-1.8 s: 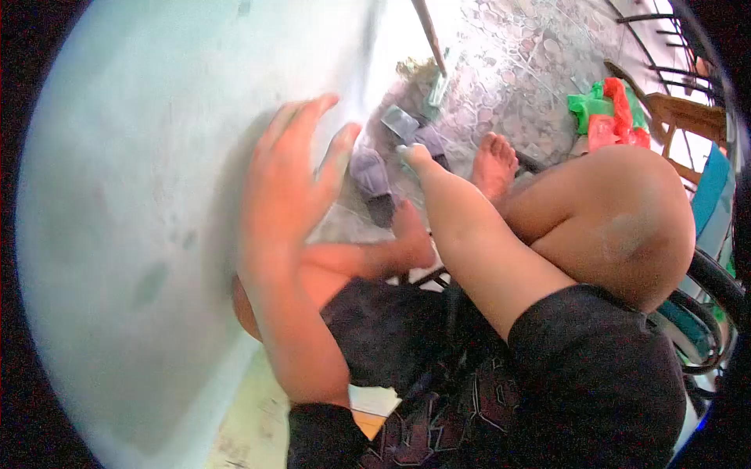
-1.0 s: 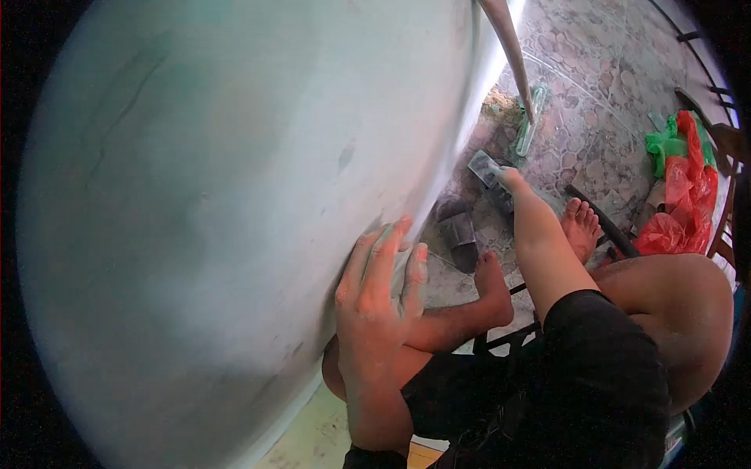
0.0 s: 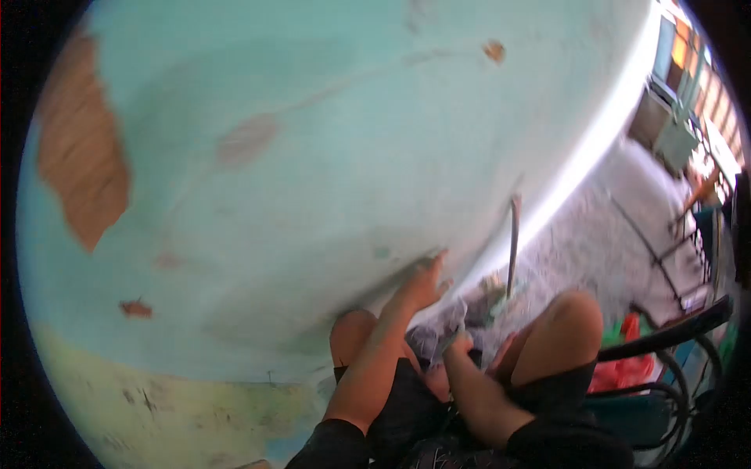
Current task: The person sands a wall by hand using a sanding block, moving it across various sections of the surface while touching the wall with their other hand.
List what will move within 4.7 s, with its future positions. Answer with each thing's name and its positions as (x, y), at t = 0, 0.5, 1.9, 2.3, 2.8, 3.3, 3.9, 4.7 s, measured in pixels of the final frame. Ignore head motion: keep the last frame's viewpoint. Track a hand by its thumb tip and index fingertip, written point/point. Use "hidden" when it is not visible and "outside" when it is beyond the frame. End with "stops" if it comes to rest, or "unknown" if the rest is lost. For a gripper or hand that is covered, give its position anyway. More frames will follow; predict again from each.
dark flat sanding block: (455, 319) (452, 327) (444, 276) (454, 264) (435, 251) (380, 129) (441, 75) (407, 113)
left hand: (451, 282)/(444, 250) (452, 278)/(439, 256) (409, 276)/(441, 234) (427, 264)/(460, 232) (414, 255)/(441, 243) (469, 316)/(465, 298) (477, 314)/(476, 301) (471, 316)/(474, 305)
right hand: (460, 320)/(458, 326) (463, 300)/(459, 304) (458, 326)/(432, 232) (461, 309)/(426, 239) (442, 297)/(405, 239) (330, 182)/(300, 96) (330, 126)/(363, 26) (323, 165)/(313, 72)

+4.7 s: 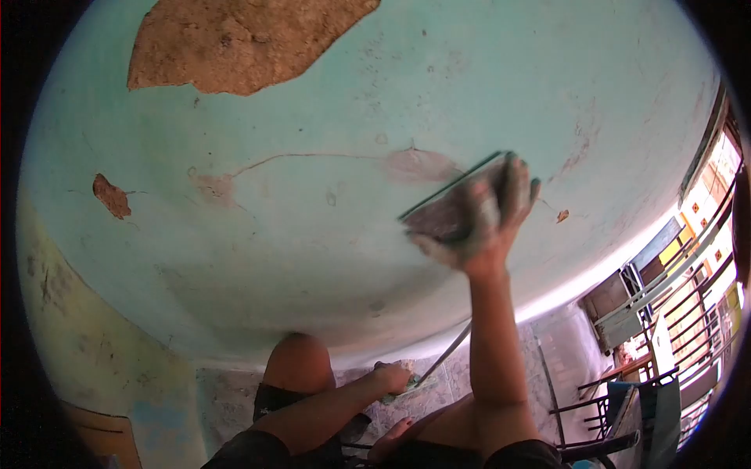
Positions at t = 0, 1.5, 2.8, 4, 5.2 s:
dark flat sanding block: (458, 205) (515, 203) (481, 202) (539, 191) (517, 203)
left hand: (400, 389)/(404, 380) (360, 256)/(346, 195) (375, 282)/(349, 213) (390, 284)/(348, 216) unknown
right hand: (427, 221)/(503, 167) (465, 219)/(542, 178) (443, 219)/(520, 171) (480, 196)/(569, 167) (464, 227)/(535, 179)

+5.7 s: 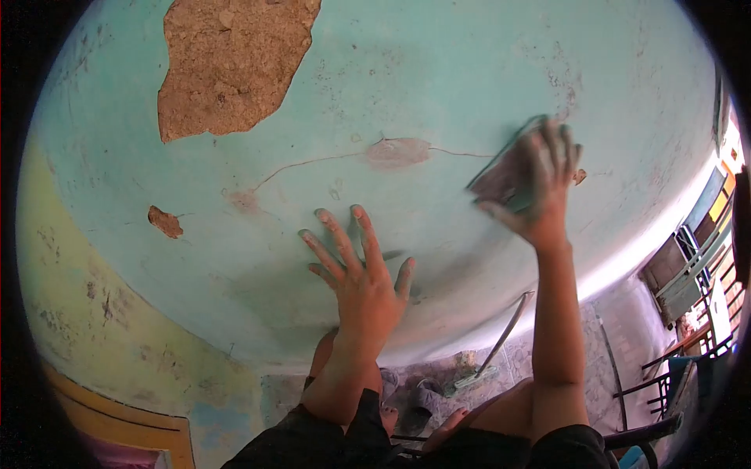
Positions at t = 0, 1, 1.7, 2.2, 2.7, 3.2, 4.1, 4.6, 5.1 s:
dark flat sanding block: (513, 171) (486, 177) (487, 182) (480, 170) (490, 163) (531, 167) (521, 165) (511, 171) (475, 185)
right hand: (480, 199)/(535, 131) (466, 205)/(504, 139) (465, 214)/(495, 153) (459, 204)/(496, 136) (455, 201)/(496, 133) (493, 189)/(550, 132) (481, 201)/(525, 137) (474, 202)/(523, 139) (447, 220)/(475, 165)

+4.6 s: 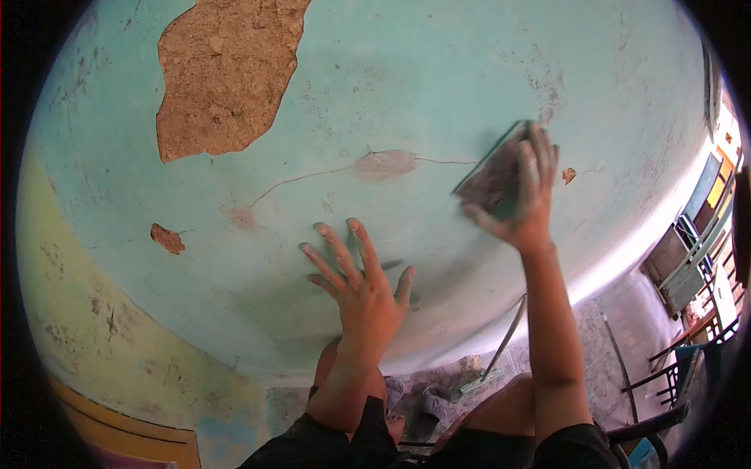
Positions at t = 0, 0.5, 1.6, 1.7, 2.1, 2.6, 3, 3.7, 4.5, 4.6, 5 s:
dark flat sanding block: (498, 175) (463, 191) (478, 197) (439, 224) (442, 215) (452, 201) (451, 196) (449, 198) (487, 173) (444, 202) (445, 192)
right hand: (464, 207)/(506, 143) (438, 226)/(461, 172) (438, 234)/(466, 181) (427, 251)/(441, 202) (423, 246)/(439, 197) (427, 236)/(445, 183) (437, 227)/(459, 167) (440, 222)/(467, 165) (445, 202)/(504, 142) (428, 225)/(460, 166) (434, 220)/(468, 157)

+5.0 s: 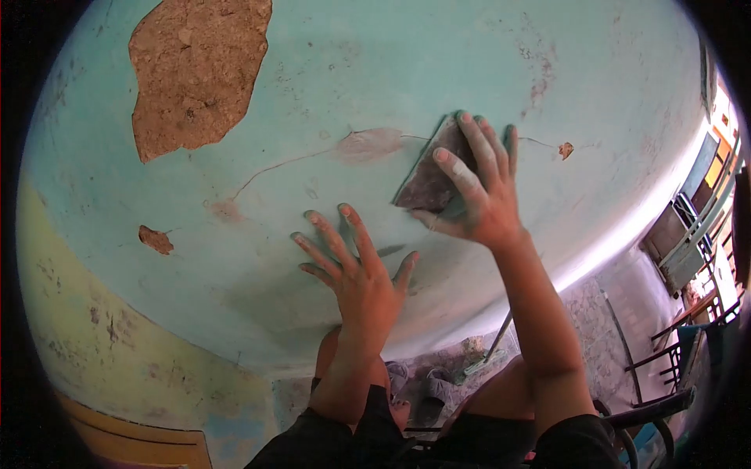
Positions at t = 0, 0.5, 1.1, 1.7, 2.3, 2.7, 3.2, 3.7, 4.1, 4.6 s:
dark flat sanding block: (435, 170) (481, 150) (472, 150) (475, 154) (398, 227) (378, 235) (375, 201) (362, 249) (420, 237) (455, 215)
left hand: (418, 257)/(345, 207) (413, 257)/(346, 208) (419, 259)/(349, 209) (414, 242)/(368, 200) (352, 230)/(306, 193) (330, 247)/(304, 197) (291, 253)/(248, 207) (307, 250)/(265, 205) (348, 259)/(322, 208) (363, 231)/(328, 205)
right hand: (426, 201)/(458, 131) (435, 189)/(483, 121) (429, 189)/(472, 124) (438, 193)/(471, 130) (403, 243)/(387, 212) (377, 258)/(356, 236) (369, 234)/(350, 206) (366, 269)/(340, 255) (422, 257)/(414, 230) (428, 240)/(462, 191)

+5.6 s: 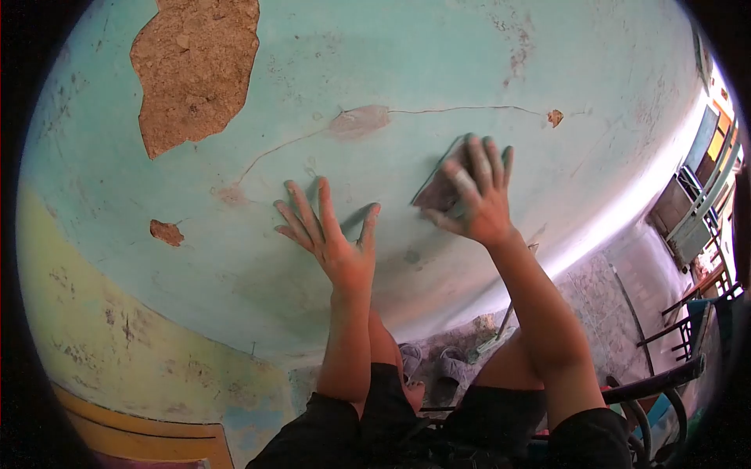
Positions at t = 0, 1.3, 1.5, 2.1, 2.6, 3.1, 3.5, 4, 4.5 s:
dark flat sanding block: (447, 181) (473, 160) (428, 190) (448, 178) (427, 188) (461, 163) (426, 193) (408, 207) (469, 147)
left hand: (376, 208)/(321, 179) (392, 225)/(326, 175) (391, 222)/(326, 174) (392, 219)/(328, 176) unknown
right hand: (434, 204)/(462, 148) (433, 198)/(463, 142) (412, 217)/(426, 170) (423, 204)/(451, 153) (414, 213)/(431, 165) (425, 196)/(459, 142) (409, 223)/(418, 181) (407, 234)/(397, 206) (432, 183)/(477, 125)

